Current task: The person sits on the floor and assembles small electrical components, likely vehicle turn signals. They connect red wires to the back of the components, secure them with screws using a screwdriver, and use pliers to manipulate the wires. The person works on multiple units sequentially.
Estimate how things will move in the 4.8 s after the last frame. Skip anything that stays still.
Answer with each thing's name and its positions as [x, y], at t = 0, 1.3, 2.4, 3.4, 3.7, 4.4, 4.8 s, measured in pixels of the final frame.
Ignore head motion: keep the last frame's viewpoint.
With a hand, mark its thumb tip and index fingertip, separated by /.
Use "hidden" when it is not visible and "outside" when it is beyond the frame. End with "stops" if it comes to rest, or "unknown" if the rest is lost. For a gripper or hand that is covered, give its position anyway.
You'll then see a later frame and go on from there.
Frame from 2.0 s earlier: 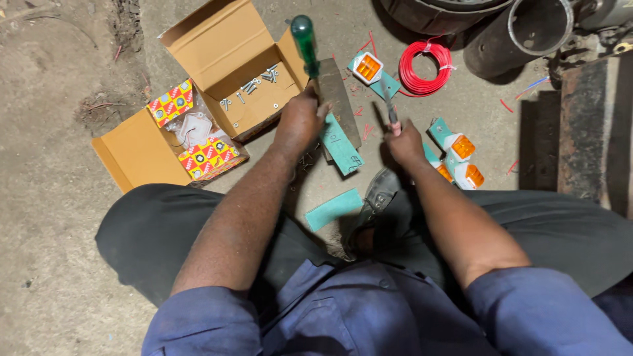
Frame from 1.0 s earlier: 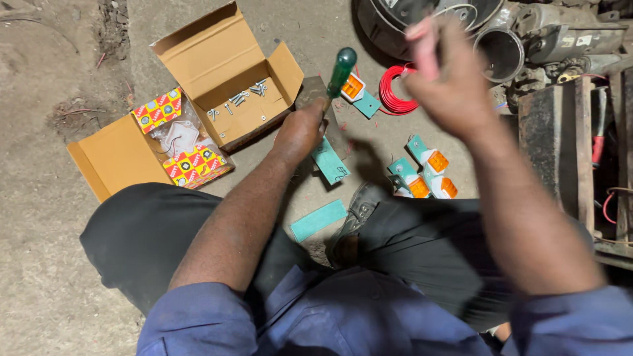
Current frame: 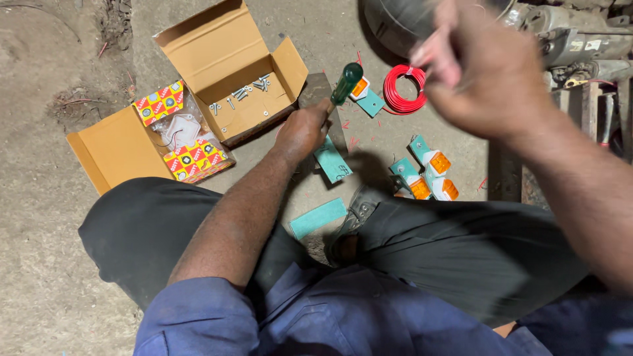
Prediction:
green-handled screwdriver: [341, 92] [336, 97] [330, 95] [323, 97] [317, 98] [235, 101] [270, 91]
pink-handled pliers: [435, 49] [514, 64] [540, 41] [433, 69] [380, 125] [344, 157] [353, 151]
teal strip with handwriting: [331, 160] [331, 160] [331, 160] [331, 160] [331, 160] [331, 160] [319, 146]
left hand: [327, 125]/[328, 109] [325, 123]/[324, 112] [321, 125]/[322, 114] [317, 124]/[318, 113] [313, 125]/[314, 114] [286, 111]/[282, 114] [299, 113]/[294, 112]
right hand: [444, 82]/[447, 48] [428, 78]/[437, 50] [440, 51]/[458, 28] [416, 106]/[430, 72] [366, 144]/[374, 126] [348, 176]/[354, 158] [348, 170]/[360, 156]

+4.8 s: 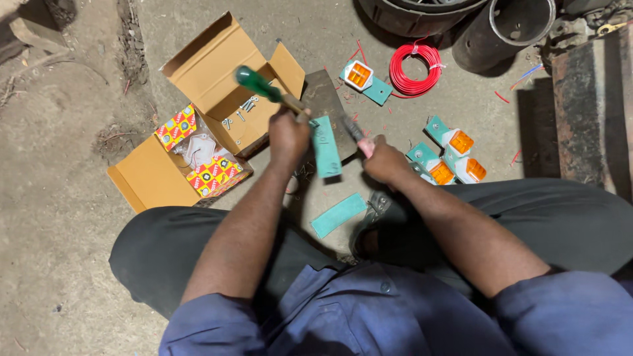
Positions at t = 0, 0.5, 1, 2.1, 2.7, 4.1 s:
green-handled screwdriver: [278, 97] [292, 101] [254, 96] [265, 102] [264, 125] [288, 118]
pink-handled pliers: [364, 144] [377, 175] stops
teal strip with handwriting: [325, 146] [347, 150] [350, 150] [346, 155] [335, 163] [337, 163]
left hand: [310, 113]/[304, 114] [333, 111]/[326, 114] [292, 92]/[292, 95] [304, 113]/[300, 114] [303, 131]/[299, 131] [315, 132]/[311, 131]
right hand: [369, 161]/[380, 146] [364, 132]/[365, 135] [355, 125]/[350, 123] [343, 140]/[346, 129] [335, 148]/[345, 138] [363, 143]/[379, 137]

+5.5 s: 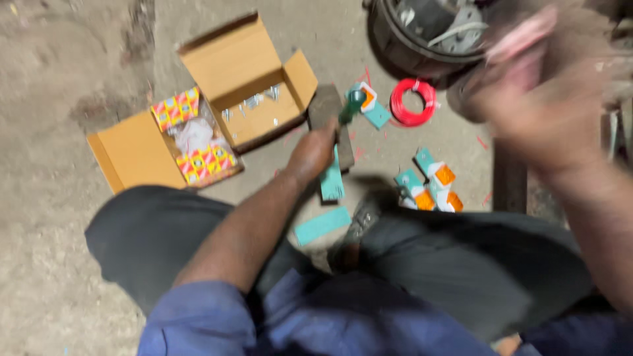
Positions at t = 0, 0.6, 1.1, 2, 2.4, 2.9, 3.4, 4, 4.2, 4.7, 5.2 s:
green-handled screwdriver: [347, 114] [354, 117] [346, 120] [284, 125] [253, 119] [261, 136] [252, 129] [282, 137] [295, 137] [338, 124] [359, 126]
pink-handled pliers: [519, 49] [535, 56] [387, 124] [384, 190] [384, 190] [384, 190] [384, 190] [365, 185] [361, 184] [398, 141] [407, 135]
left hand: [330, 145]/[334, 129] [330, 148]/[337, 128] [330, 136]/[332, 132] [308, 143]/[302, 142] [286, 130]/[281, 131] [296, 145]/[295, 143] [290, 142]/[289, 140] [307, 150]/[306, 146] [315, 152]/[313, 149] [327, 147]/[329, 129] [339, 136]/[339, 135]
right hand: [471, 95]/[476, 45] [430, 126]/[415, 62] [415, 160]/[400, 98] [325, 178]/[327, 153] [321, 179]/[324, 153] [318, 174]/[323, 148] [318, 174]/[323, 148] [332, 161]/[337, 144] [348, 177]/[364, 164] [386, 141]/[386, 141] [445, 138]/[436, 114]

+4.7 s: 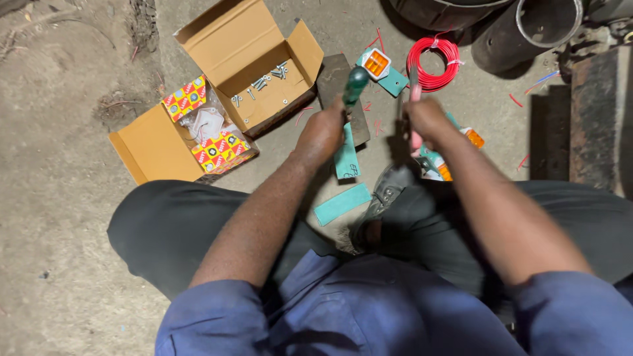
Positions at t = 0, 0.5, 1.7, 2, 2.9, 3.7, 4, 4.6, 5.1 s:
green-handled screwdriver: [351, 96] [374, 96] [369, 93] [368, 92] [334, 88] [258, 77] [275, 86] [287, 98] [301, 106]
pink-handled pliers: [415, 107] [418, 97] [415, 92] [398, 101] [397, 158] [409, 163] stops
left hand: [342, 122]/[342, 102] [353, 109]/[353, 107] [354, 102]/[355, 104] [352, 100]/[354, 106] [339, 116]/[338, 99] [296, 99]/[287, 106] [316, 101]/[302, 107] [324, 114]/[310, 123] [332, 119]/[319, 116]
right hand: [405, 108]/[405, 108] [468, 98]/[455, 70] [462, 104]/[451, 55] [436, 121]/[431, 37] [390, 153]/[393, 138] [346, 151]/[347, 127] [343, 149]/[344, 125] stops

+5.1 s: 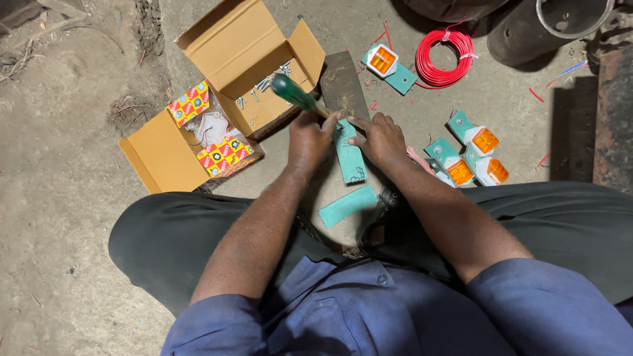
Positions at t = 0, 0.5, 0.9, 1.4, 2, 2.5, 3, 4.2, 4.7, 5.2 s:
green-handled screwdriver: [308, 103] [362, 105] [369, 90] [381, 81] [382, 80] [384, 81] [380, 85] [355, 117] [378, 124] [408, 128]
pink-handled pliers: [417, 159] [400, 153] [430, 119] [579, 23] [438, 70] [590, 43] [411, 99] [431, 187] stops
teal strip with handwriting: [349, 152] [354, 155] [354, 155] [354, 155] [354, 155] [354, 155] [354, 155] [398, 113] [446, 52] [446, 37]
left hand: [340, 116]/[327, 113] [356, 123]/[356, 104] [358, 115]/[361, 98] [362, 110]/[367, 90] [364, 109]/[369, 91] [365, 110]/[368, 92] [360, 110]/[367, 90] [393, 109]/[386, 98] [334, 174]/[342, 151] [388, 169]/[392, 145]
right hand: [349, 145]/[351, 119] [393, 163]/[411, 144] [417, 116]/[416, 117] [493, 65]/outside [475, 89]/[448, 34] [490, 76]/outside [463, 110]/[462, 53] [400, 86]/[397, 76] [456, 23]/outside outside

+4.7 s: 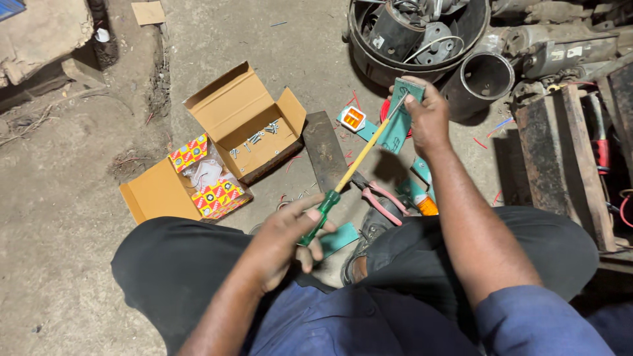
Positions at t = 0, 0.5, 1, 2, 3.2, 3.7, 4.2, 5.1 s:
green-handled screwdriver: [351, 170] [376, 173] [360, 160] [392, 176] [394, 190] [391, 184] [386, 186] [367, 156]
teal strip with handwriting: [400, 117] [396, 106] [411, 73] [392, 136] [399, 129] [401, 125] [396, 128] [406, 123]
left hand: [316, 212]/[323, 194] [362, 207]/[364, 188] [351, 199]/[351, 171] [367, 193]/[368, 202] [375, 220]/[375, 218] [368, 192]/[369, 216] [365, 197]/[373, 214] [344, 179]/[337, 187]
right hand: [407, 97]/[403, 78] [445, 78]/[418, 70] [420, 74]/[411, 75] [428, 89]/[394, 102] [446, 80]/[406, 98] [451, 75]/[407, 93] [457, 82]/[410, 96] [452, 79]/[408, 86]

